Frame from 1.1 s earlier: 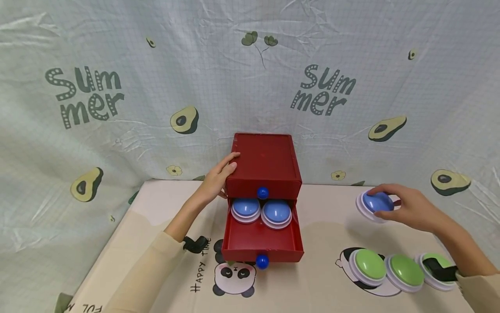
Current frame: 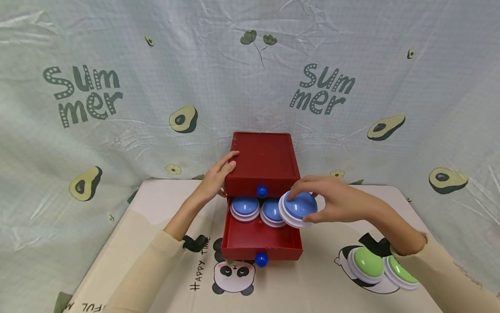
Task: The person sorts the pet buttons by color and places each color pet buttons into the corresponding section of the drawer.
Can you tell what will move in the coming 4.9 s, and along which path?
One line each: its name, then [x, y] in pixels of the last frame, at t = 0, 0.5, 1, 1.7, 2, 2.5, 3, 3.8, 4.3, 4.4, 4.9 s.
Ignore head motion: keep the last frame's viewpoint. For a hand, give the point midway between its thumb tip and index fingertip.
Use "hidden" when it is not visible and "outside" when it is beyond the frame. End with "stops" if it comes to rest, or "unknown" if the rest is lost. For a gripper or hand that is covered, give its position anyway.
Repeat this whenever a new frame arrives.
blue pet button: [298, 208] [274, 219] [264, 228] [259, 230] stops
right hand: [292, 211] [268, 224] [256, 232] [253, 235] [252, 239] [250, 237] [250, 234] [263, 226] [275, 257] [276, 267] [265, 297]

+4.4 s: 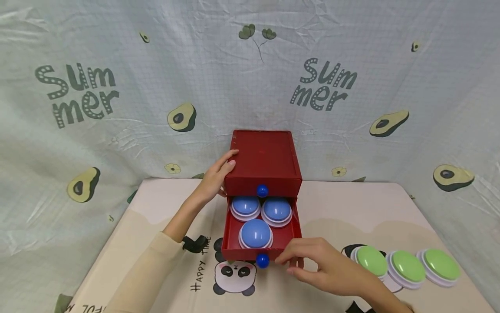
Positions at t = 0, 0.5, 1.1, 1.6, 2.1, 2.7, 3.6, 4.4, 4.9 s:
red drawer with blue knob: [263, 253] [263, 253] [263, 253] [263, 254] [263, 253] [263, 253] [262, 247] [263, 239] [262, 233]
right hand: [276, 269] [266, 299] [256, 279] [252, 268] [251, 266] [253, 266] [253, 260] [254, 251] [253, 245]

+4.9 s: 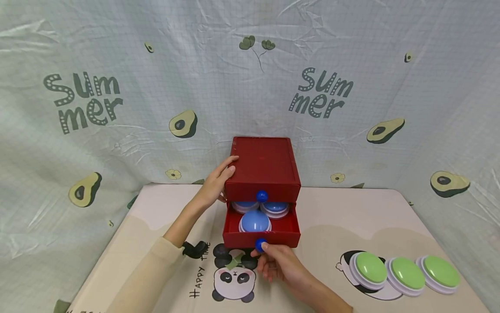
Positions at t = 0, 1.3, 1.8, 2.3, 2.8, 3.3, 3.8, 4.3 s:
red drawer with blue knob: [262, 237] [261, 210] stops
red drawer with blue knob: hidden [258, 224] [258, 224] [258, 224] [259, 224] [260, 239] [260, 253] [260, 268]
right hand: [253, 249] [252, 219] [255, 219] [259, 233] [253, 232] [253, 249] [253, 264] [252, 280]

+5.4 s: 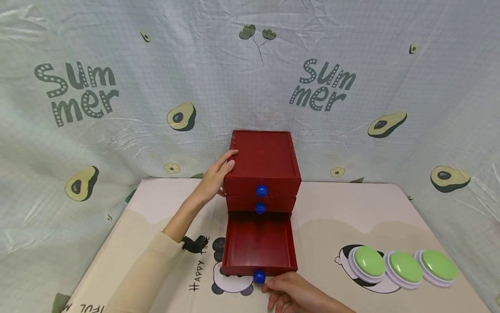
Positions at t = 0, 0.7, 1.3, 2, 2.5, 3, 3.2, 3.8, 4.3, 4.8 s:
green pet button: [367, 263] [367, 263] [367, 263] [367, 262] [368, 263] [358, 254] [351, 246] [312, 230] [271, 237] [251, 242]
right hand: [261, 287] [325, 259] [356, 243] [356, 260] [357, 263] [349, 252] [341, 247] [301, 234] [261, 240] [241, 244]

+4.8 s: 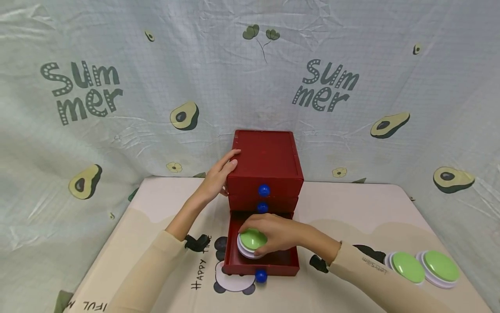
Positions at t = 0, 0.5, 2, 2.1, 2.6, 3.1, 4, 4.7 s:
green pet button: [252, 242] [245, 238] [246, 227] stops
right hand: [243, 244] [237, 240] [241, 229] [242, 229] [243, 227] [255, 235] [356, 231] [389, 259]

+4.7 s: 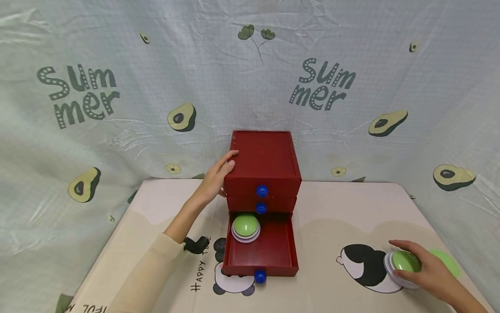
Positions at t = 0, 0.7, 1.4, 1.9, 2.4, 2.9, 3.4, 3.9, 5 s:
green pet button: [404, 267] [402, 262] [382, 242] [353, 233] [316, 231] [282, 236] [259, 245] [254, 246] [252, 248]
right hand: [388, 257] [388, 259] [369, 241] [341, 233] [305, 235] [272, 240] [249, 247] [242, 246] [244, 249]

